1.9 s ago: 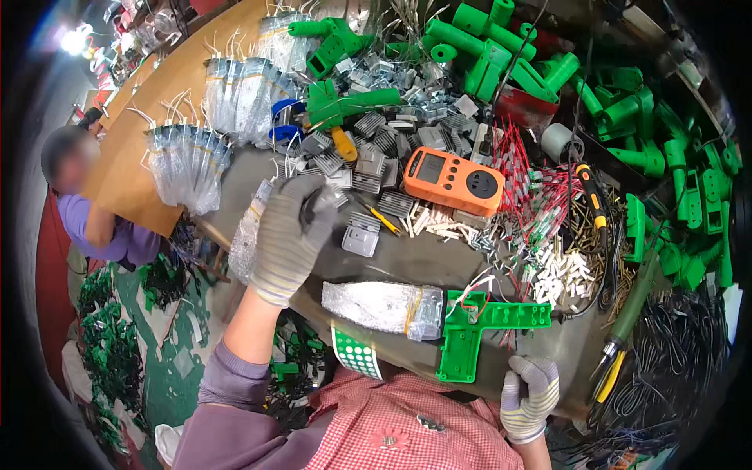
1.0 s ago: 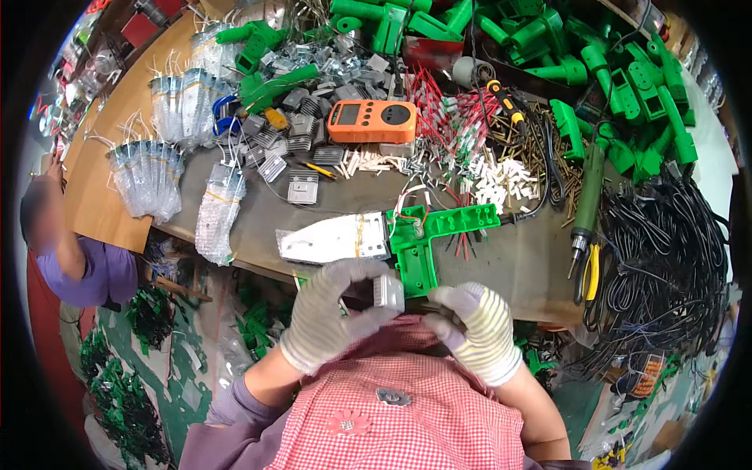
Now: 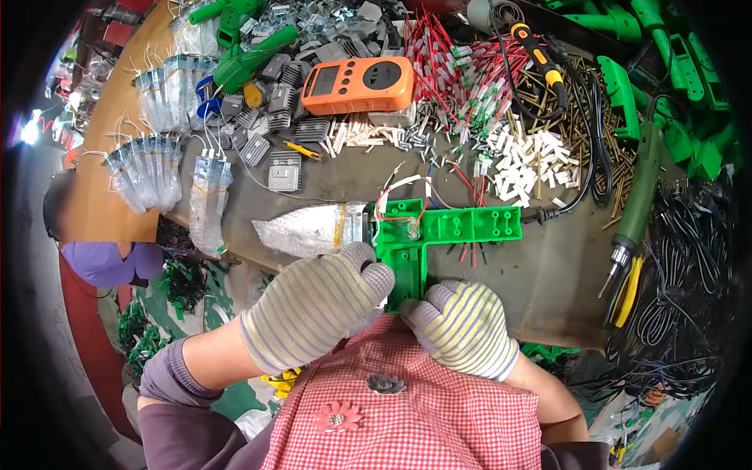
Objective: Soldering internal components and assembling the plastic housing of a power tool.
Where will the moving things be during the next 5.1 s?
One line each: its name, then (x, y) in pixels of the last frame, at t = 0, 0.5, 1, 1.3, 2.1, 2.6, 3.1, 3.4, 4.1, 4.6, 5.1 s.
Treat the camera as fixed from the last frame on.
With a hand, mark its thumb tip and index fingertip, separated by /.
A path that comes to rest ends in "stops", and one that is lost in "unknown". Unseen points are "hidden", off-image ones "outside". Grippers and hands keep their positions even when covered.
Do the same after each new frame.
metal thermostat with thin probe: hidden hidden hidden hidden hidden outside (471, 239) (537, 319) hidden hidden hidden
green plastic tool housing half: (411, 235) (410, 235) (415, 237) (418, 239) (424, 247) (416, 243) (416, 243) (416, 243) (416, 243) (424, 248) (425, 254)
left hand: (362, 314)/(374, 277) (361, 316)/(375, 277) (363, 307)/(371, 278) (382, 317)/(377, 287) (317, 42)/(317, 34) outside (352, 208)/(375, 169) (327, 277)/(324, 259) (334, 309)/(342, 297) (380, 322)/(395, 286) (377, 331)/(391, 294)
right hand: (417, 327)/(414, 308) (413, 324)/(414, 309) (415, 322)/(414, 309) (416, 321)/(421, 316) (412, 326)/(415, 315) (437, 312)/(440, 300) (438, 269)/(483, 209) (519, 336)/(539, 295) (485, 332)/(478, 302) (531, 351)/(539, 321) (514, 320)/(503, 296)

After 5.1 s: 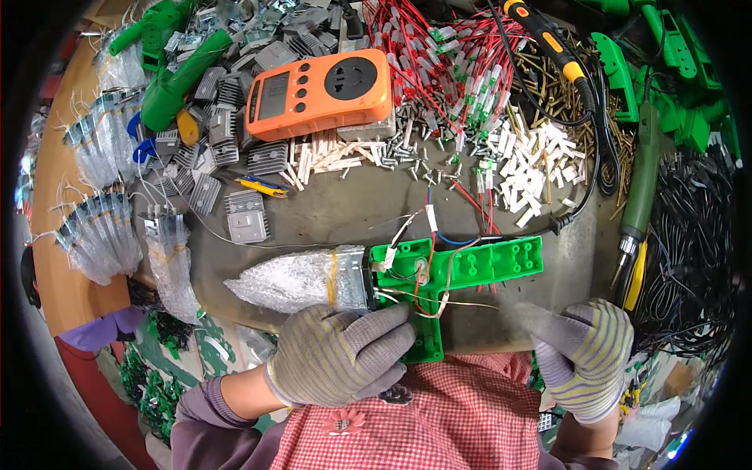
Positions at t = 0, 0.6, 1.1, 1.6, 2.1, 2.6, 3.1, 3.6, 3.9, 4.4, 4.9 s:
metal thermostat with thin probe: hidden hidden hidden hidden hidden (449, 406) (449, 406) (465, 355) (418, 317) (425, 303) (407, 321)
green plastic tool housing half: (425, 274) (423, 274) (435, 268) (441, 257) (445, 256) (438, 254) (431, 251) (433, 252) (439, 257) (437, 256) (412, 280)
thin silver solder wire: (241, 244) (241, 244) (241, 244) (241, 244) (241, 244) (241, 244) (241, 244) (241, 244) (241, 244) (241, 244) (226, 232)
left hand: (395, 369)/(402, 332) (392, 371)/(403, 333) (400, 373)/(414, 331) (405, 366)/(416, 326) (413, 364)/(421, 322) (401, 360)/(417, 340) (408, 343)/(426, 332) (409, 341)/(410, 343) (410, 362)/(403, 357) (412, 355)/(408, 354) (355, 239)/(349, 227)
right hand: (539, 338)/(525, 318) (463, 324)/(436, 287) (430, 321)/(409, 276) (436, 308)/(407, 261) (430, 309)/(418, 272) (433, 348)/(412, 270) (454, 376)/(467, 326) (451, 372)/(479, 343) (429, 316)/(450, 293) (430, 338)/(434, 332) (446, 338)/(453, 321)

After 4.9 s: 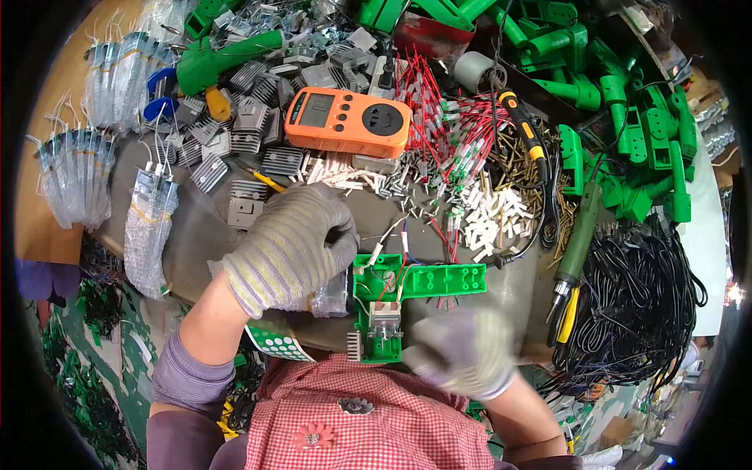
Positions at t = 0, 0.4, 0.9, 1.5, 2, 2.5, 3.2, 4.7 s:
black and orange soldering iron: (523, 126) (535, 124) (571, 233) (515, 238) (511, 243) (516, 247) (517, 251) (532, 280)
thin silver solder wire: (223, 211) (228, 215) (198, 235) (220, 252) (226, 236) stops
left hand: (343, 249)/(339, 238) (354, 242)/(353, 233) (292, 248)/(303, 232) (340, 312)/(345, 291) (312, 259)/(309, 229) (378, 263)/(384, 239) (378, 284)/(382, 275) (342, 320)/(366, 306)
right hand: (409, 348)/(419, 332) (524, 124)/(518, 94) (617, 212)/(591, 194) (555, 211)/(535, 207) (556, 224)/(537, 221) (557, 230)/(539, 221) (565, 242)/(546, 230) (571, 278)/(551, 270)

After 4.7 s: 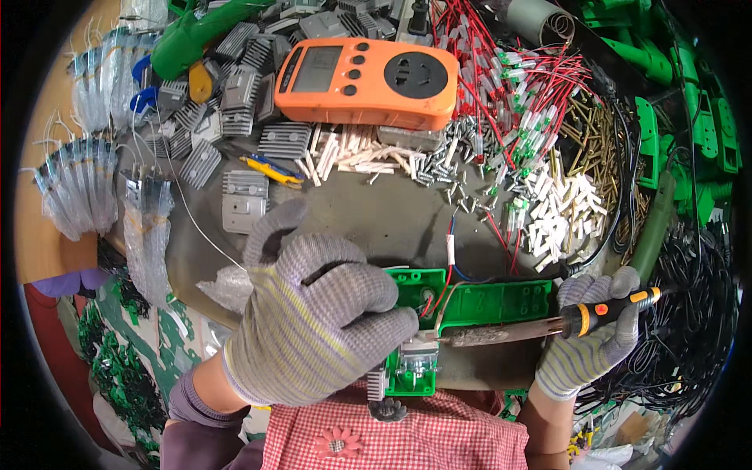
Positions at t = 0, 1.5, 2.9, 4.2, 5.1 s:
black and orange soldering iron: (600, 314) (598, 314) (586, 305) (579, 305) (589, 309)
left hand: (362, 340)/(390, 332) (374, 344)/(402, 341) (370, 329)/(391, 322) (448, 252)/(431, 232) (433, 313)/(453, 258)
right hand: (639, 307)/(616, 286) (642, 305)/(616, 289) (627, 292)/(602, 275) (621, 296)/(603, 265) (631, 304)/(607, 275)

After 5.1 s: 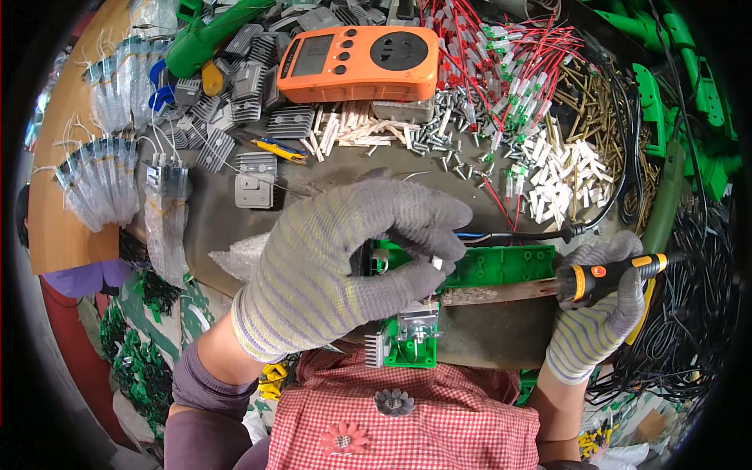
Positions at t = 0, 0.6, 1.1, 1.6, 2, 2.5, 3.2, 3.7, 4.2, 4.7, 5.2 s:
metal thermostat with thin probe: (418, 321) (418, 321) (418, 321) (418, 321) (418, 321) (418, 321) (418, 321) (418, 321) (418, 321) (418, 321) (421, 306)
black and orange soldering iron: (598, 277) (600, 277) (603, 276) (622, 284) (622, 283) (682, 268) (658, 76) (593, 40) stops
black power cord: (570, 230) (570, 230) (570, 230) (570, 230) (570, 230) (570, 230) (570, 230) (570, 230) (570, 230) (500, 229) (573, 243)
left hand: (430, 273)/(447, 217) (425, 275)/(452, 227) (425, 272)/(460, 224) (429, 280)/(461, 234) (422, 280)/(456, 226) (425, 280)/(453, 226) (428, 272)/(455, 220) (436, 283)/(467, 230) (425, 269)/(458, 217) (427, 284)/(458, 220) (410, 347)/(431, 322)
right hand: (642, 271)/(616, 243) (642, 271)/(617, 246) (644, 272)/(620, 239) (658, 268)/(636, 257) (659, 269)/(636, 260) (712, 275)/(695, 251) (631, 60)/(635, 40) (648, 85)/(634, 17) (621, 203)/(602, 153) (469, 250)/(455, 199) (441, 277)/(445, 255)

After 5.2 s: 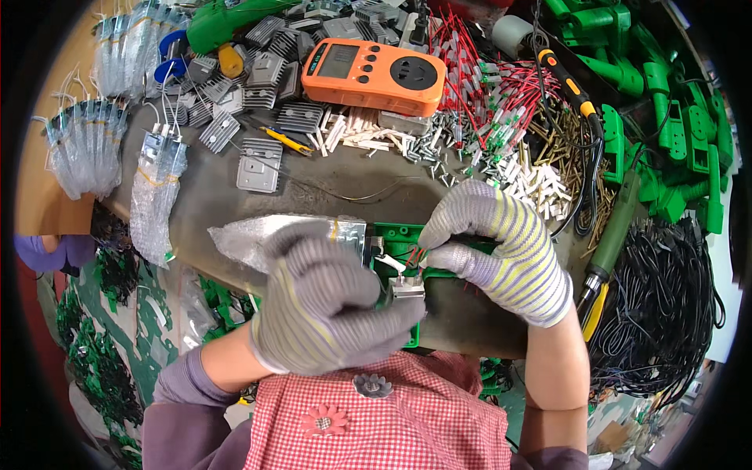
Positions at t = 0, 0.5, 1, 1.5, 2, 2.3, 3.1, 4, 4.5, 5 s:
metal thermostat with thin probe: (408, 290) (410, 296) (413, 295) (413, 295) (410, 298) (407, 295) (397, 293) (403, 307) (403, 307) hidden
green plastic tool housing half: (411, 253) (403, 253) (406, 252) (388, 261) (403, 256) (421, 260) (421, 259) (430, 270) (430, 270) (427, 261)
black power cord: (564, 226) (564, 226) (564, 226) (564, 226) (564, 226) (564, 226) (564, 226) (523, 243) (558, 264) (532, 272)
left hand: (395, 329)/(420, 302) (395, 329)/(410, 327) (398, 329)/(414, 328) (399, 329)/(412, 327) (399, 329)/(414, 325) (388, 277)/(383, 245) (393, 277)/(385, 258) (422, 212)/(426, 196) (424, 243)/(439, 219) (411, 317)/(434, 273)
right hand: (429, 263)/(432, 246) (435, 266)/(429, 250) (436, 280)/(436, 253) (412, 277)/(413, 257) (430, 298)/(429, 285) (409, 338)/(405, 318) (401, 338)/(393, 319) (522, 246)/(530, 225) (542, 267)/(556, 254) (520, 285)/(528, 275)

